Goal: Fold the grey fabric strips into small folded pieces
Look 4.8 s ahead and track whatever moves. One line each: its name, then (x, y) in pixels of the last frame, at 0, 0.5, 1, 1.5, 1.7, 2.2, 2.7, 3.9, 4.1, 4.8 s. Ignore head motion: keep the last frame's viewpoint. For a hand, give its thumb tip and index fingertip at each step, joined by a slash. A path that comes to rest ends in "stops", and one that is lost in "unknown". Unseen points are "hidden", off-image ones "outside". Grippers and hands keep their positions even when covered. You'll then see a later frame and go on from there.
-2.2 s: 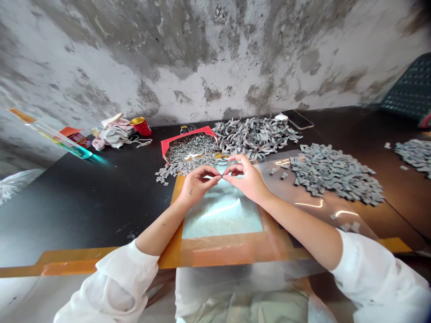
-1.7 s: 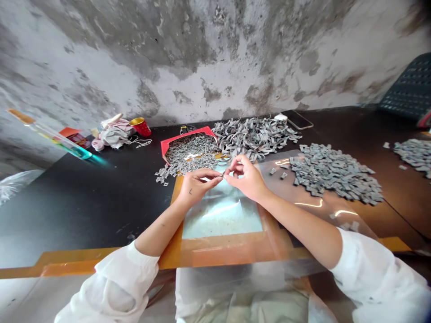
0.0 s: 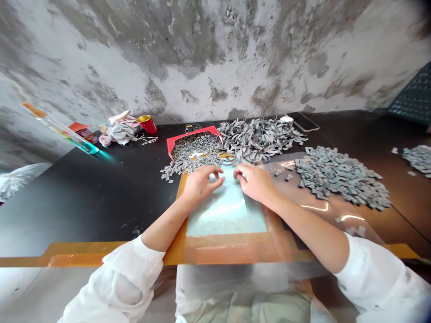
small grey fabric strip: hidden hidden (236, 168) (226, 173) (228, 173) (227, 173) (227, 173) (226, 177) (226, 180) (224, 183)
left hand: (221, 179)/(223, 174) (210, 169)/(211, 166) (208, 165)/(209, 165) (223, 170)/(224, 167) (225, 173)/(225, 170) (225, 174)/(225, 170) (224, 175)/(224, 170) (226, 182)/(224, 177) (227, 185)/(224, 180) (227, 184)/(220, 184)
right hand: (241, 176)/(236, 179) (239, 174)/(233, 174) (240, 172)/(232, 164) (230, 173)/(227, 164) (230, 172)/(230, 166) (231, 172)/(233, 166) (230, 172)/(232, 167) (228, 178)/(226, 173) (227, 179)/(223, 178) (227, 187)/(223, 182)

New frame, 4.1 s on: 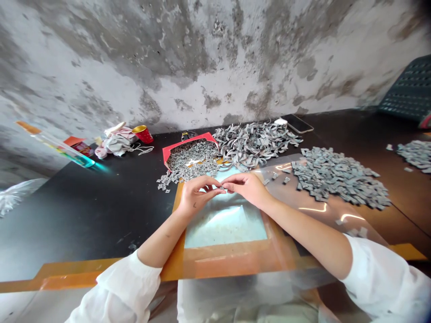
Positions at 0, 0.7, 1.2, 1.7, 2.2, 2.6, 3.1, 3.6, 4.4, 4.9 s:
left hand: (224, 192)/(220, 187) (223, 192)/(217, 191) (224, 191)/(217, 191) (216, 192)/(217, 180) (219, 187)/(219, 187) (222, 188)/(218, 187) (223, 188)/(212, 181) (225, 190)/(221, 182) (224, 186)/(223, 186) (221, 187)/(223, 188)
right hand: (223, 186)/(220, 185) (224, 194)/(219, 189) (223, 194)/(218, 188) (224, 188)/(220, 183) (224, 189)/(220, 182) (224, 186)/(219, 184) (223, 190)/(218, 187) (226, 185)/(225, 176) (229, 179)/(225, 177) (224, 187)/(223, 185)

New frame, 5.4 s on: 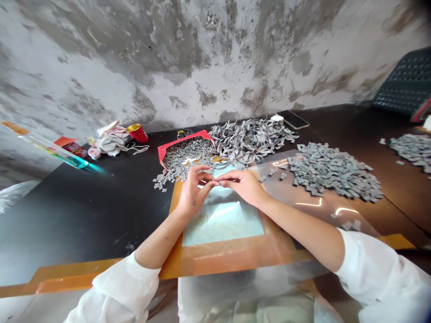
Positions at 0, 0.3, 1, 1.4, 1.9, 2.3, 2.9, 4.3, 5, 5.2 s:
left hand: (218, 183)/(209, 170) (219, 182)/(218, 180) (218, 185)/(217, 189) (219, 187)/(218, 189) (221, 185)/(220, 186) (221, 182)/(219, 183) stops
right hand: (221, 183)/(216, 181) (223, 181)/(222, 179) (220, 187)/(221, 185) (220, 188)/(221, 186) (221, 184)/(222, 184) (220, 184)/(222, 183) (226, 178)/(225, 174) (226, 184)/(234, 181) (227, 182)/(237, 182) (227, 182)/(237, 182)

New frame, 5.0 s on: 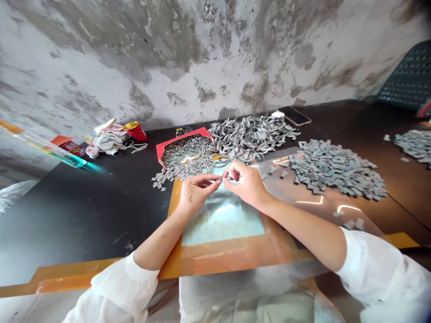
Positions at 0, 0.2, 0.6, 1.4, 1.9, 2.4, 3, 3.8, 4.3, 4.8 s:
left hand: (221, 183)/(219, 178) (222, 183)/(219, 179) (221, 179)/(219, 178) (221, 184)/(219, 181) (220, 186)/(221, 183) (199, 171)/(201, 166) (209, 176)/(210, 175) (215, 175)/(215, 178) (218, 179)/(218, 178) (222, 182)/(219, 180)
right hand: (227, 181)/(237, 181) (227, 181)/(238, 181) (226, 181)/(240, 181) (222, 180)/(227, 173) (222, 182)/(227, 177) (232, 180)/(230, 178) (227, 181)/(229, 184) (223, 181)/(221, 176) (223, 182)/(221, 177) (221, 181)/(217, 177)

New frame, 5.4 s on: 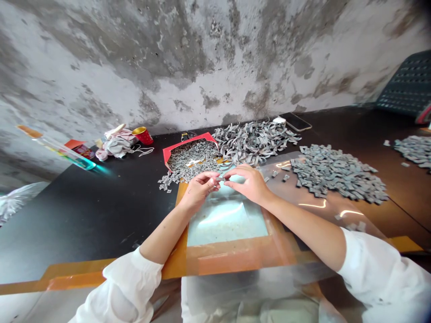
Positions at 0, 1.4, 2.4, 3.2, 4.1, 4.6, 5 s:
left hand: (216, 179)/(218, 175) (224, 185)/(216, 180) (226, 186)/(223, 181) (225, 187)/(214, 177) (223, 186)/(222, 186) (225, 188)/(223, 189) (223, 182)/(222, 182)

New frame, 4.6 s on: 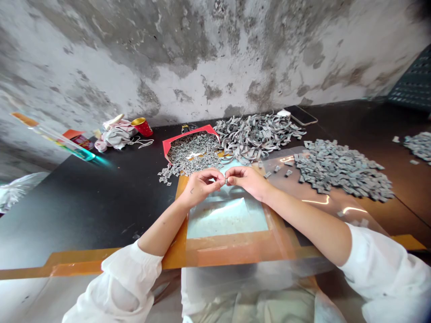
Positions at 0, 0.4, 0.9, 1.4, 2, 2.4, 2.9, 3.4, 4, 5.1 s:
left hand: (225, 182)/(223, 183) (224, 176)/(223, 175) (224, 176)/(220, 172) (224, 177)/(221, 170) (225, 178)/(222, 176) (223, 183)/(222, 180) (226, 182)/(227, 180) (210, 172)/(212, 162) (219, 174)/(220, 171) (222, 174)/(220, 171)
right hand: (224, 181)/(226, 180) (228, 172)/(230, 167) (226, 175)/(235, 166) (228, 175)/(240, 168) (226, 177)/(231, 170) (224, 181)/(223, 178) (231, 178)/(227, 179) (235, 171)/(225, 159) (229, 176)/(224, 165) (231, 171)/(225, 168)

